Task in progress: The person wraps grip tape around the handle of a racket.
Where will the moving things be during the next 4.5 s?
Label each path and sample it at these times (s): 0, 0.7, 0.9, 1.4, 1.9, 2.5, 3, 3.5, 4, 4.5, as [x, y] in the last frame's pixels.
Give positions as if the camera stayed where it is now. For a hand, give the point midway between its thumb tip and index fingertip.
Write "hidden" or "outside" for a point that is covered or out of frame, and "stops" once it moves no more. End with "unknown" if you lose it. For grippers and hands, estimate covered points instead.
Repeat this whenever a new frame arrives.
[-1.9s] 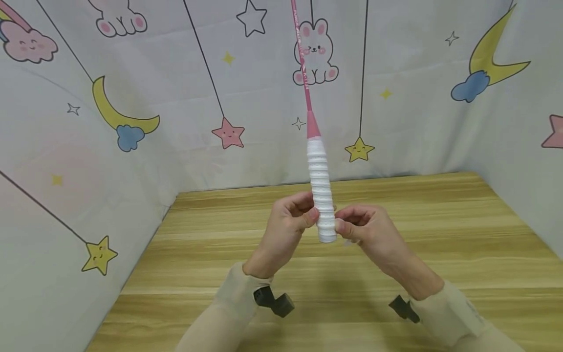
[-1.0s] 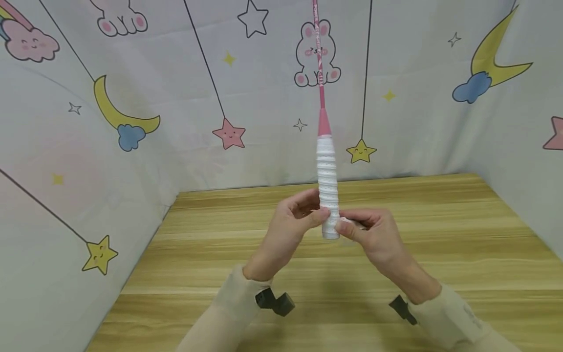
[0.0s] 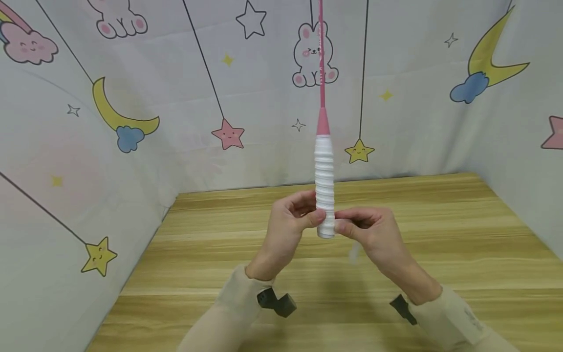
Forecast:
pink badminton racket: [323, 123] [317, 123] [324, 122] [329, 124] [319, 121] [317, 121] [317, 118] [320, 117] [316, 116] [307, 119]

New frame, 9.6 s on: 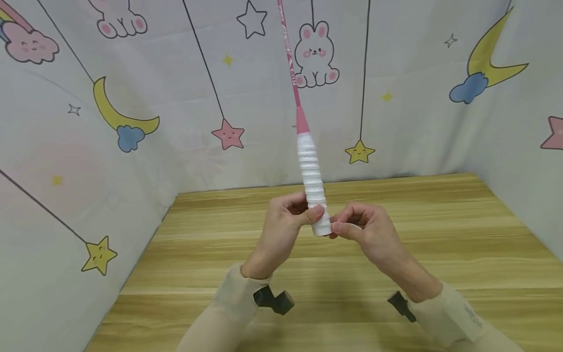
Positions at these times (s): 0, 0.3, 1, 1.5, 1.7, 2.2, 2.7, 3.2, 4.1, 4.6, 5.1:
pink badminton racket: [302, 121] [302, 123] [303, 119] [326, 116] [321, 115] [312, 113] [306, 113] [318, 111] [289, 112] [264, 130] [251, 176]
white grip tape: [314, 188] [316, 189] [319, 190] [327, 182] [326, 182] [319, 181] [319, 180] [323, 180] [316, 176] [309, 176] [311, 191]
left hand: [320, 204] [323, 200] [324, 202] [323, 201] [324, 198] [319, 197] [320, 197] [320, 197] [320, 193] [321, 190] [328, 195]
right hand: [326, 227] [326, 228] [319, 227] [320, 217] [322, 216] [326, 223] [327, 219] [325, 222] [331, 211] [333, 205] [340, 199]

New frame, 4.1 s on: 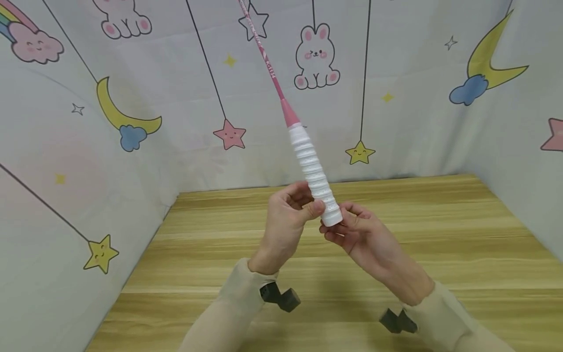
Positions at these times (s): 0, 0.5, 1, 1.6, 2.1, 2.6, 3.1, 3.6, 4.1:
pink badminton racket: [289, 113] [265, 130] [252, 176] [276, 192] [289, 204] [296, 210] [299, 213] [301, 216] [303, 218]
white grip tape: [316, 176] [309, 177] [311, 192] [340, 197] [346, 201] [349, 206] [349, 209] [349, 213] [351, 216]
left hand: [320, 193] [321, 191] [328, 195] [282, 189] [290, 200] [301, 206] [304, 209] [304, 213] [304, 215]
right hand: [330, 211] [332, 205] [340, 200] [367, 195] [369, 198] [369, 202] [366, 205] [366, 210] [368, 215]

